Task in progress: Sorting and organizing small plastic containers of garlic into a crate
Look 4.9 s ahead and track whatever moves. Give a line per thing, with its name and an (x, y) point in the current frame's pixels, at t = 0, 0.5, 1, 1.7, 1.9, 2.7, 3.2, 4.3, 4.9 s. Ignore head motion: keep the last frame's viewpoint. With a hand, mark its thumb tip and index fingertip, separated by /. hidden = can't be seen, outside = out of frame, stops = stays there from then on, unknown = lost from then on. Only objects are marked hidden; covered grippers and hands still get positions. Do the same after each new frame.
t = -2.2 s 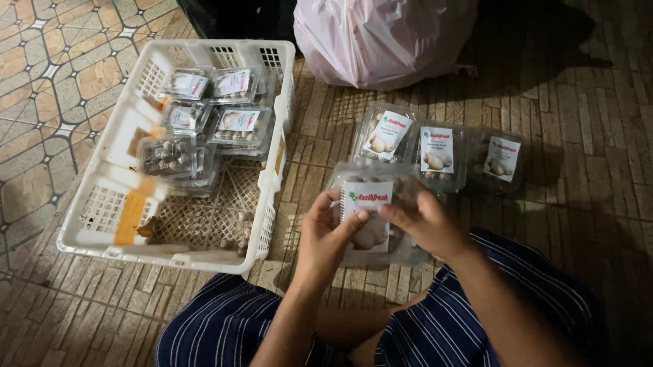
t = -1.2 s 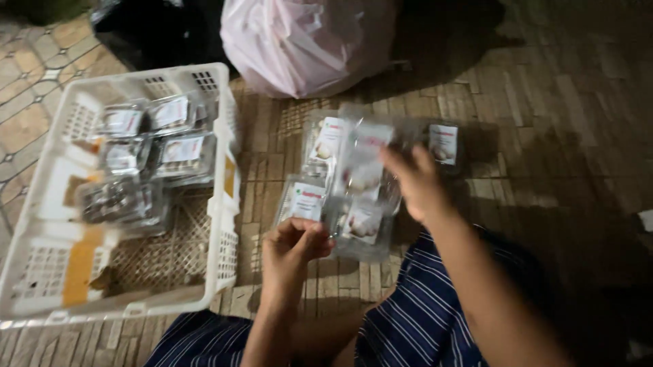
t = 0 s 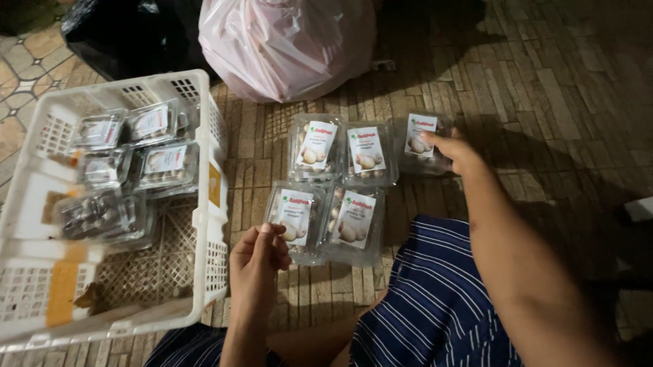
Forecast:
clear plastic garlic container with white label: (90, 217) (90, 217) (94, 216) (74, 194) (102, 154) (284, 221) (310, 253) (282, 234) (298, 244)
left hand: (266, 226)/(284, 233) (174, 226)/(177, 229) (93, 228)/(100, 231) (91, 204)/(80, 204) (130, 181)/(111, 179) (265, 234)/(255, 209) (291, 237)/(292, 213) (227, 226)/(264, 228) (258, 227)/(266, 226)
right hand: (420, 134)/(453, 130) (445, 98)/(470, 94) (408, 107)/(421, 86) (392, 117)/(400, 93) (349, 146)/(344, 132) (311, 221)/(296, 197) (339, 198)/(341, 205) (310, 253)/(298, 217) (314, 262)/(301, 224)

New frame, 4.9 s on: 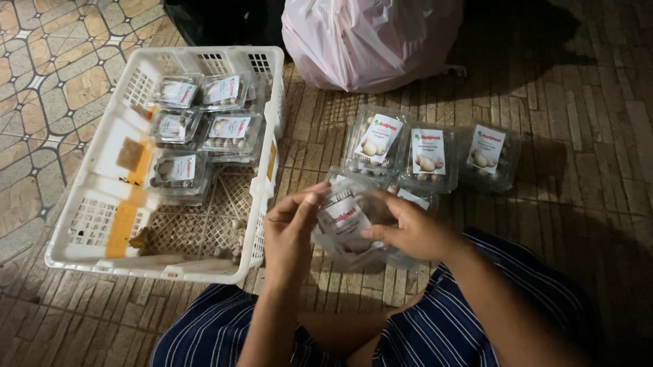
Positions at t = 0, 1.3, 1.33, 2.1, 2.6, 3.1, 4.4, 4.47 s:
clear plastic garlic container with white label: (350, 221) (497, 143) (498, 142) (494, 150) stops
clear plastic garlic container with white label: (178, 170) (178, 170) (178, 170) (172, 174) (178, 155) (327, 226) (343, 245) (343, 245)
left hand: (316, 198)/(322, 198) (164, 188)/(179, 184) (149, 188)/(161, 182) (176, 175)/(179, 184) (180, 174)/(178, 173) (304, 219)/(298, 194) (323, 228)/(323, 218) (325, 228)/(322, 216)
right hand: (361, 242)/(354, 204) (511, 135)/(539, 126) (516, 130)/(548, 120) (449, 140)/(467, 112) (420, 159)/(427, 130) (343, 239)/(338, 225) (345, 255)/(332, 221) (342, 254)/(329, 222)

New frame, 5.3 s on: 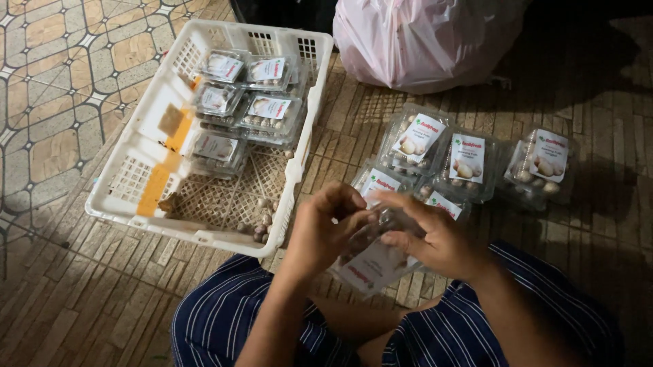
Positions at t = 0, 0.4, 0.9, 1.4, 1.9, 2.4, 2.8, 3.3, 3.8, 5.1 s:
clear plastic garlic container with white label: (375, 255) (393, 240) (417, 230) (412, 228) (418, 229) (413, 236) (439, 208) (370, 177) (392, 209) (356, 195)
left hand: (374, 217)/(366, 205) (368, 218)/(361, 204) (359, 215)/(354, 202) (369, 214)/(365, 207) (367, 206)/(353, 221) (379, 210)/(375, 206) (371, 216)/(369, 222) (347, 187)/(348, 170) (377, 199)/(374, 169) (342, 184)/(344, 174)
right hand: (385, 243)/(377, 201) (404, 218)/(399, 192) (443, 195)/(439, 170) (433, 197)/(431, 171) (445, 190)/(442, 165) (430, 199)/(425, 174) (475, 169)/(478, 146) (428, 179)/(432, 170) (429, 181)/(424, 181) (389, 231)/(387, 205)

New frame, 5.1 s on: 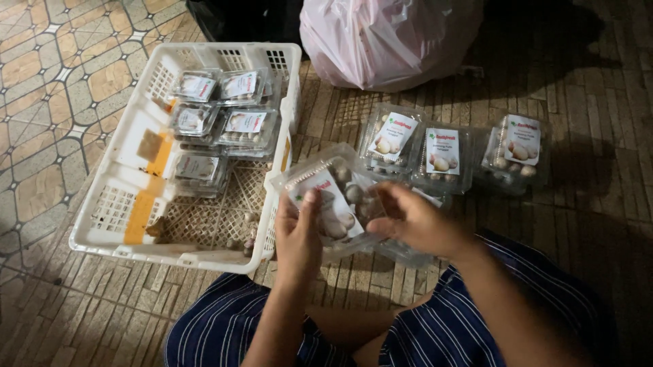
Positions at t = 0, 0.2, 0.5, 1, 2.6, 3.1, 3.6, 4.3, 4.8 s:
clear plastic garlic container with white label: (329, 202) (343, 200) (352, 189) (354, 191) (545, 204) hidden hidden (529, 185) (529, 185)
clear plastic garlic container with white label: (196, 168) (196, 168) (196, 168) (196, 168) (196, 168) (196, 168) (194, 170) (303, 176) (395, 194)
left hand: (311, 193)/(314, 182) (340, 200)/(332, 183) (364, 209)/(352, 188) (369, 217)/(351, 193) (195, 176)/(186, 162) (200, 169)/(191, 173) (199, 171)/(200, 177) (286, 189)/(291, 178) (329, 200)/(342, 189)
right hand: (364, 233)/(361, 208) (362, 217)/(360, 202) (383, 236)/(374, 198) (387, 226)/(375, 188) (551, 216)/(552, 188) unknown

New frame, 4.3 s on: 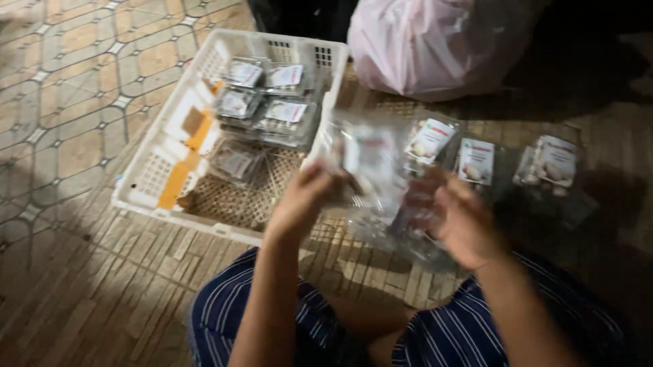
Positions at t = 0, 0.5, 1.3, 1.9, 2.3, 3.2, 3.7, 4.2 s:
clear plastic garlic container with white label: (364, 163) (450, 192) (456, 191) (460, 188) (451, 195) (473, 185) (476, 184) (481, 181)
left hand: (343, 175)/(346, 166) (384, 190)/(393, 183) (396, 194)/(390, 178) (411, 202)/(408, 207) (380, 190)/(384, 196) (431, 221)/(427, 228) (435, 228)/(427, 233) (443, 235)/(434, 237)
right hand: (437, 191)/(428, 171) (463, 187)/(453, 175) (477, 187)/(467, 180) (474, 193)/(462, 184) (462, 197)/(455, 196) (487, 183)/(487, 172) (492, 186)/(496, 177) (493, 177)/(493, 172)

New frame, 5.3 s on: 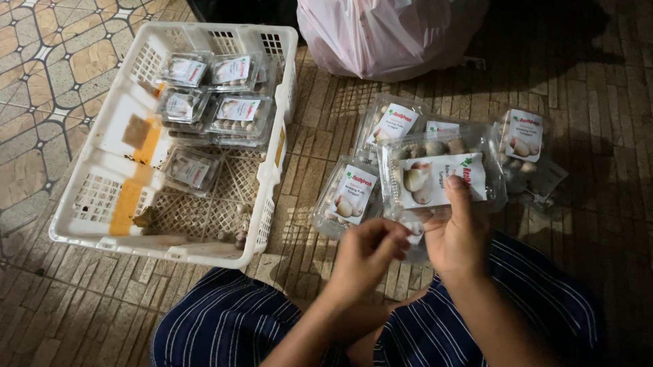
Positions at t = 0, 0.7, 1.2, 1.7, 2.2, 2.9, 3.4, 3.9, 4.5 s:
clear plastic garlic container with white label: (441, 174) (443, 174) (442, 176) (427, 179) (436, 176) (442, 175) (434, 182) (433, 176) (423, 181)
left hand: (406, 235)/(409, 238) (388, 223)/(376, 218) (392, 225)/(385, 227) (393, 215)/(386, 218) (394, 218)/(392, 217) (390, 212)/(383, 221) (389, 217)/(385, 216) (375, 210)/(373, 209) (385, 216)/(399, 224)
right hand: (451, 176)/(452, 166) (457, 172)/(463, 162) (455, 175)/(463, 165) (438, 170)/(436, 172) (446, 168)/(444, 172) (453, 175)/(451, 166) (423, 188)/(454, 175) (446, 170)/(443, 177) (433, 184)/(433, 180)

